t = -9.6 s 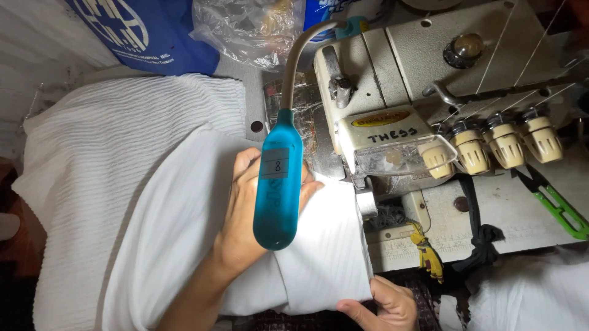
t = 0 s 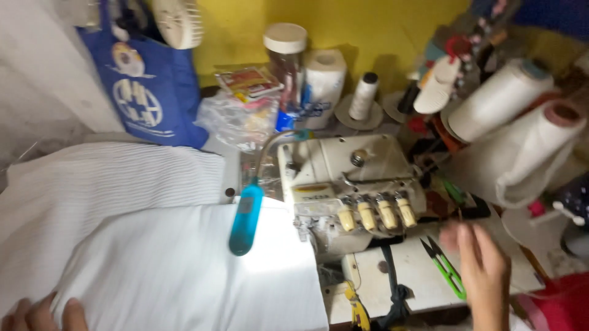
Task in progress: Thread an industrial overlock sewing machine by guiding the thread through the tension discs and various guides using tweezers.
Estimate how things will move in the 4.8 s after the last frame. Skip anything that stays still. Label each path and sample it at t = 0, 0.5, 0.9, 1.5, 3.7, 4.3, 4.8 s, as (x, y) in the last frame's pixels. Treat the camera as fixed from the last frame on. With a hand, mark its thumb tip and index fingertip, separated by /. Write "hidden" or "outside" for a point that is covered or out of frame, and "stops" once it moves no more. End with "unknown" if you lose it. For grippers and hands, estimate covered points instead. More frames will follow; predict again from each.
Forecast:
white ribbed garment: hidden (155, 296) (199, 296) outside (197, 312) (189, 300) (203, 307)
right hand: (452, 231)/(442, 231) outside/(291, 324) outside outside outside outside outside

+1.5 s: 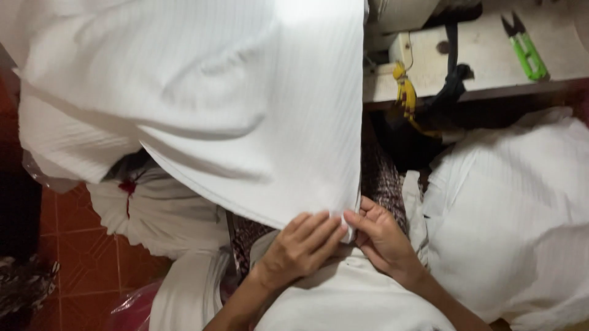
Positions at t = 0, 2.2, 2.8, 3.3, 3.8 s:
white ribbed garment: (248, 97) (233, 88) (224, 63) (240, 43) (223, 11)
left hand: (339, 244)/(344, 228) (301, 221)/(303, 203) (295, 149)/(305, 154) (321, 134)/(272, 78) outside
right hand: (344, 214)/(336, 199) (334, 209)/(334, 204) (345, 169)/(364, 134) (359, 112)/(359, 89) (360, 54)/(362, 27)

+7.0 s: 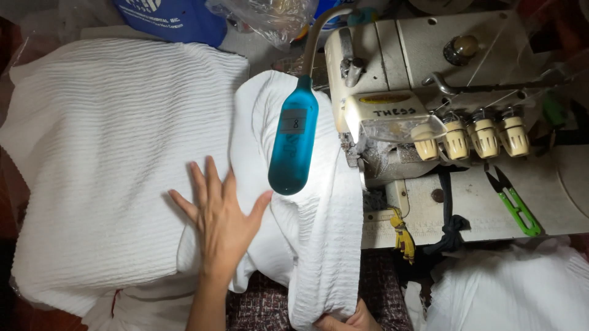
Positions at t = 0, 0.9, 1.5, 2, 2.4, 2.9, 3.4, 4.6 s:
white ribbed garment: (281, 211) (213, 209) (249, 215) (258, 213) (263, 210) (252, 226) (231, 231) (235, 221)
left hand: (269, 194)/(231, 169) (31, 217)/(13, 197) (153, 263)/(109, 217) (254, 255)/(234, 227) (265, 250)/(262, 247) (129, 243)/(126, 237) (75, 256)/(70, 245) (187, 244)/(88, 226)
right hand: (313, 316)/(324, 291) (319, 312)/(315, 297) (323, 300)/(318, 279) (323, 290)/(317, 275) (324, 286)/(320, 274) (323, 288)/(318, 274) (325, 286)/(318, 275) (318, 285)/(314, 267)

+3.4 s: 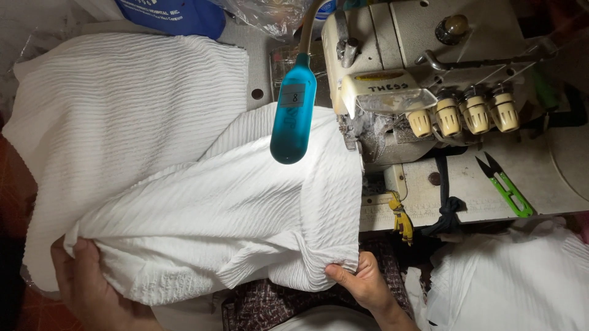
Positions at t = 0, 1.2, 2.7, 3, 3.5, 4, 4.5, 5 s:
white ribbed garment: (235, 216) (238, 206) (253, 224) (252, 225) (232, 218) (210, 209) (245, 193) (249, 205)
left hand: (87, 239)/(81, 228) (193, 226)/(100, 206) (142, 240)/(140, 218) (130, 239)/(141, 221) (103, 224)/(100, 205) (42, 230)/(23, 196) (247, 228)/(247, 223) (155, 196)/(156, 192)
right hand: (327, 269)/(320, 259) (320, 268)/(316, 251) (326, 273)/(320, 263) (330, 272)/(323, 258) (329, 272)/(322, 260) (319, 282)/(311, 266) (318, 281)/(315, 270) (335, 279)/(330, 270)

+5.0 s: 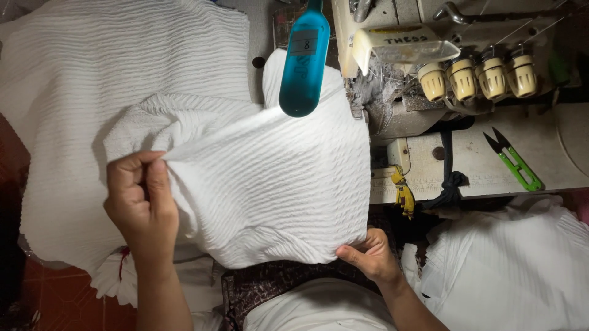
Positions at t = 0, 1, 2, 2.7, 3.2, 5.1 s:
white ribbed garment: (253, 175) (243, 160) (213, 155) (217, 162) (273, 132) outside
green thread snips: (514, 160) (514, 160) (508, 155) (350, 136) (546, 162) (531, 192)
left hand: (156, 161)/(157, 158) (358, 175)/(354, 148) (343, 108)/(328, 56) (305, 134)/(283, 89) (321, 167)/(325, 159) unknown
right hand: (338, 251)/(333, 242) (354, 204)/(347, 195) (496, 158)/(521, 139) (352, 138)/(351, 121) (527, 165)/(544, 148) (290, 278)/(282, 250)

